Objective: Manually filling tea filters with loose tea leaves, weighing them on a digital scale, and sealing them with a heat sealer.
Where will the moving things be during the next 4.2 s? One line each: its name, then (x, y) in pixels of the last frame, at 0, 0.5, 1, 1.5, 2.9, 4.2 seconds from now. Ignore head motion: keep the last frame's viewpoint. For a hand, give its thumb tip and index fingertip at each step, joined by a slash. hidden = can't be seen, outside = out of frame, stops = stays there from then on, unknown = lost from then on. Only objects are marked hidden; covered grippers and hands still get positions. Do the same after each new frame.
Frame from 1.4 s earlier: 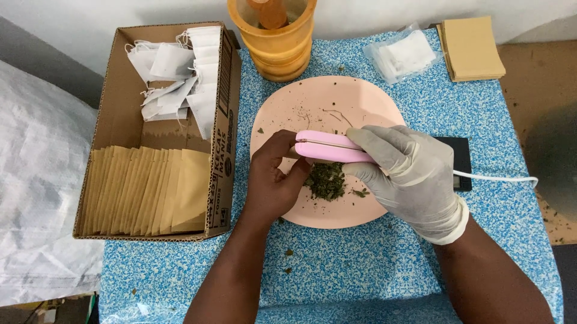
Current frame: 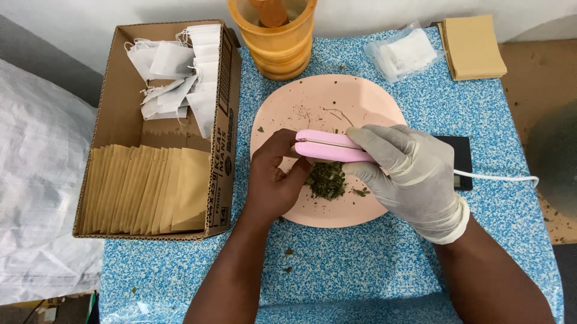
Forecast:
pink heat sealer: (363, 152) (363, 152) (363, 152) (363, 152) (480, 88) (529, 133)
brown paper pouch: (318, 158) (318, 158) (318, 159) (318, 158) (310, 141) (312, 145)
left hand: (308, 155)/(315, 139) (307, 156)/(315, 139) (307, 155)/(315, 136) (307, 156)/(316, 139) (300, 146)/(302, 129) (300, 149)/(304, 133)
right hand: (345, 157)/(354, 132) (343, 157)/(352, 131) (344, 157)/(353, 132) (346, 155)/(354, 132) (449, 82)/(476, 47) (502, 117)/(534, 96)

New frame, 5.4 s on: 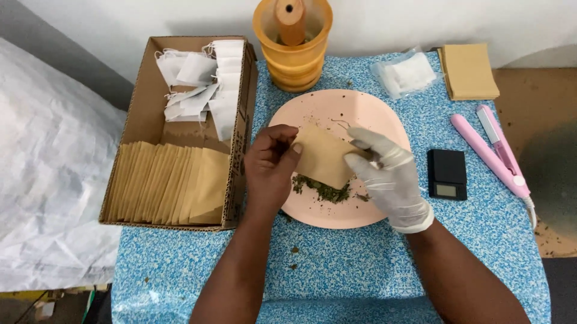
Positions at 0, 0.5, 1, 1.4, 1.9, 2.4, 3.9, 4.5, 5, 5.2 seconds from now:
brown paper pouch: (325, 157) (327, 159) (147, 153) (190, 180) (206, 181) hidden hidden (210, 185) stops
left hand: (297, 143)/(292, 132) (302, 145)/(298, 129) (133, 191)/(116, 201) (180, 203)/(173, 214) (205, 191)/(191, 197) (220, 182)/(227, 144) (218, 150)/(212, 129) (303, 147)/(302, 121) (173, 62)/(168, 48) (188, 68)/(177, 52)
right hand: (347, 157)/(351, 131) (349, 151)/(356, 123) (367, 143)/(379, 113) (365, 146)/(373, 118) (367, 143)/(374, 117) (370, 142)/(381, 114) (375, 139)/(384, 113) (360, 142)/(365, 119) (338, 162)/(334, 141) (333, 166)/(331, 144)

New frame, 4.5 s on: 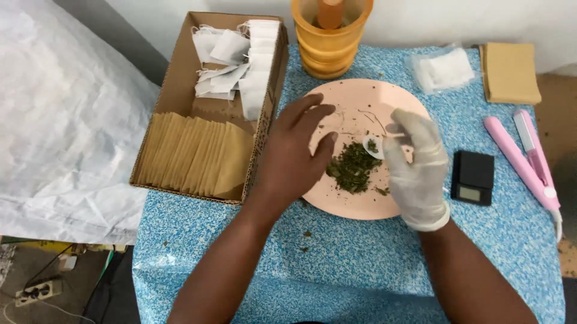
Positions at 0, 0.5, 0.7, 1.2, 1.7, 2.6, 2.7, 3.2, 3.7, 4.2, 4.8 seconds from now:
white filled tea bag: (230, 47) (230, 47) (230, 46) (214, 18) (305, 103) (369, 138) (368, 140) (371, 138) (453, 131) (364, 155) (368, 154)
left hand: (331, 132)/(332, 107) (211, 39)/(208, 24) (223, 47)/(214, 30) (199, 18)/(180, 19) (297, 92)/(291, 71) (370, 150)/(358, 131) (369, 146)/(358, 132) (360, 148)/(359, 132) (364, 157)/(366, 139) (363, 159)/(366, 154) (365, 156)/(367, 153)
right hand: (387, 135)/(396, 111) (361, 153)/(361, 131) (356, 156)/(358, 134) (359, 155)/(361, 134) (360, 160)/(371, 129) (374, 145)/(382, 120) (371, 147)/(383, 121) (376, 145)/(391, 120) (451, 134)/(476, 111) (437, 178)/(446, 162) (520, 210)/(500, 194)

